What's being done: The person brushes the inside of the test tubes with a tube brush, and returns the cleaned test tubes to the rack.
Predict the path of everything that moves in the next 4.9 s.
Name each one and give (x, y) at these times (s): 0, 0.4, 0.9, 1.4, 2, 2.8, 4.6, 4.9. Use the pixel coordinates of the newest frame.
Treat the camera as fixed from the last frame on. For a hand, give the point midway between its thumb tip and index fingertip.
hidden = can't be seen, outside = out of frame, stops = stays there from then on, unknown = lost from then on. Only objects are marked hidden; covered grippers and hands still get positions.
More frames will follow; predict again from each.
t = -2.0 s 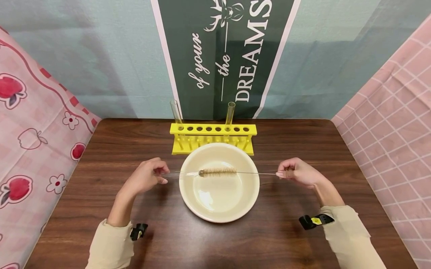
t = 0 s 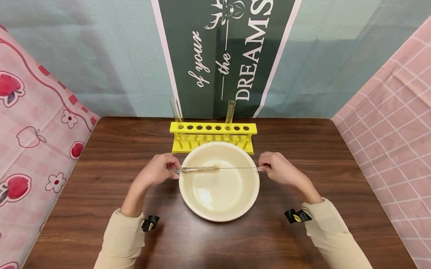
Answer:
wire test tube brush: (221, 168) (220, 168) (217, 169) (210, 169) (204, 171) (206, 171) (217, 171) (254, 160)
clear glass test tube: (182, 171) (182, 170) (186, 171) (193, 170) (201, 170) (201, 171) (190, 173) (155, 173)
left hand: (181, 175) (182, 175) (187, 175) (191, 174) (199, 177) (202, 177) (190, 179) (158, 176)
right hand: (267, 171) (263, 172) (260, 171) (253, 171) (246, 174) (249, 178) (262, 173) (297, 169)

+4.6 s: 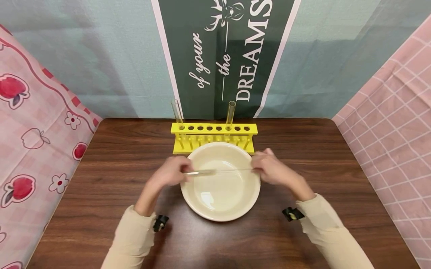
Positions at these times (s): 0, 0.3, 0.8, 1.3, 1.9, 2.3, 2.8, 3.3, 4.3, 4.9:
wire test tube brush: (218, 171) (255, 160) (255, 163) (252, 167) (250, 169) (247, 170) (244, 173) stops
clear glass test tube: (191, 173) (157, 173) (157, 171) (166, 161) (176, 142) (185, 125) (195, 112) (197, 107) (199, 120) (200, 121)
left hand: (191, 179) (159, 176) (159, 175) (169, 164) (177, 148) (187, 133) (199, 119) (200, 114) (203, 125) (203, 126)
right hand: (263, 173) (298, 168) (299, 174) (297, 177) (293, 179) (289, 179) (285, 181) stops

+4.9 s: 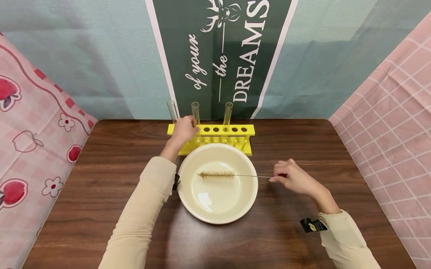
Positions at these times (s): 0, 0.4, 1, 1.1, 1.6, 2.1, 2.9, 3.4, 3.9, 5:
clear glass test tube: (226, 123) (226, 123) (226, 123) (226, 123) (226, 123) (226, 123) (228, 122) (227, 121) (229, 115) (215, 113)
left hand: (200, 128) (199, 128) (212, 134) (216, 132) (228, 126) (230, 125) (231, 124) (232, 125) (234, 118) (219, 121)

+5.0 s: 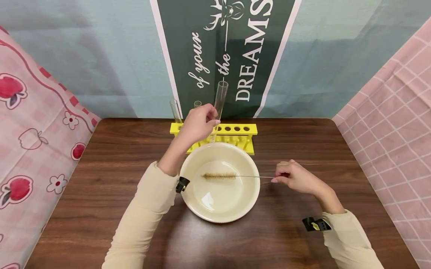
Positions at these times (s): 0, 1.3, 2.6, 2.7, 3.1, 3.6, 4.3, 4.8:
wire test tube brush: (242, 176) (244, 177) (240, 176) (241, 176) (243, 175) (249, 166) stops
clear glass test tube: (218, 111) (168, 158) (174, 171) stops
left hand: (221, 120) (170, 160) (175, 173) stops
right hand: (282, 184) (286, 180) (278, 178) (278, 178) (281, 177) (292, 169) (294, 169) (296, 169)

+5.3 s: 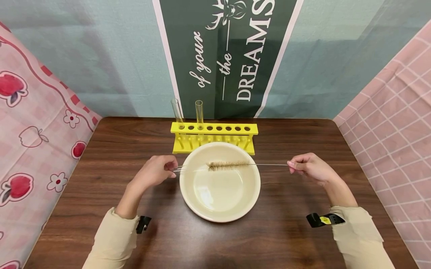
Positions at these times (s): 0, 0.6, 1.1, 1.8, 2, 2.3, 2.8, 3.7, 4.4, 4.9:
wire test tube brush: (251, 164) (250, 166) (250, 167) (249, 168) (249, 170) (245, 169) (244, 169) (241, 169) (234, 167) (228, 168)
clear glass test tube: (178, 170) (179, 170) (180, 170) (180, 170) (178, 172) (179, 172) (179, 172) (180, 171) (184, 170) (188, 171)
left hand: (178, 174) (179, 175) (179, 174) (180, 176) (181, 177) (184, 176) (182, 177) (185, 176) (189, 174) (194, 174)
right hand: (296, 169) (295, 170) (294, 171) (292, 173) (291, 173) (288, 173) (288, 173) (285, 173) (277, 173) (272, 173)

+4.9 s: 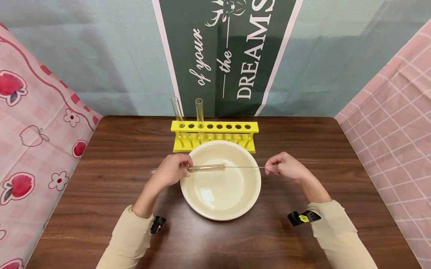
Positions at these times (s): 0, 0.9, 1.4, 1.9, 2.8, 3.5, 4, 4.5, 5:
wire test tube brush: (228, 167) (219, 172) (213, 173) (210, 172) (209, 171) (213, 169) (216, 169) (227, 167) (227, 168)
clear glass test tube: (188, 170) (198, 172) (204, 173) (204, 171) (202, 170) (202, 170) (202, 170) (192, 170) (191, 171)
left hand: (194, 172) (205, 176) (211, 178) (210, 176) (206, 175) (206, 175) (206, 175) (197, 175) (195, 176)
right hand: (273, 172) (260, 175) (254, 178) (251, 178) (252, 175) (258, 170) (260, 170) (271, 168) (273, 168)

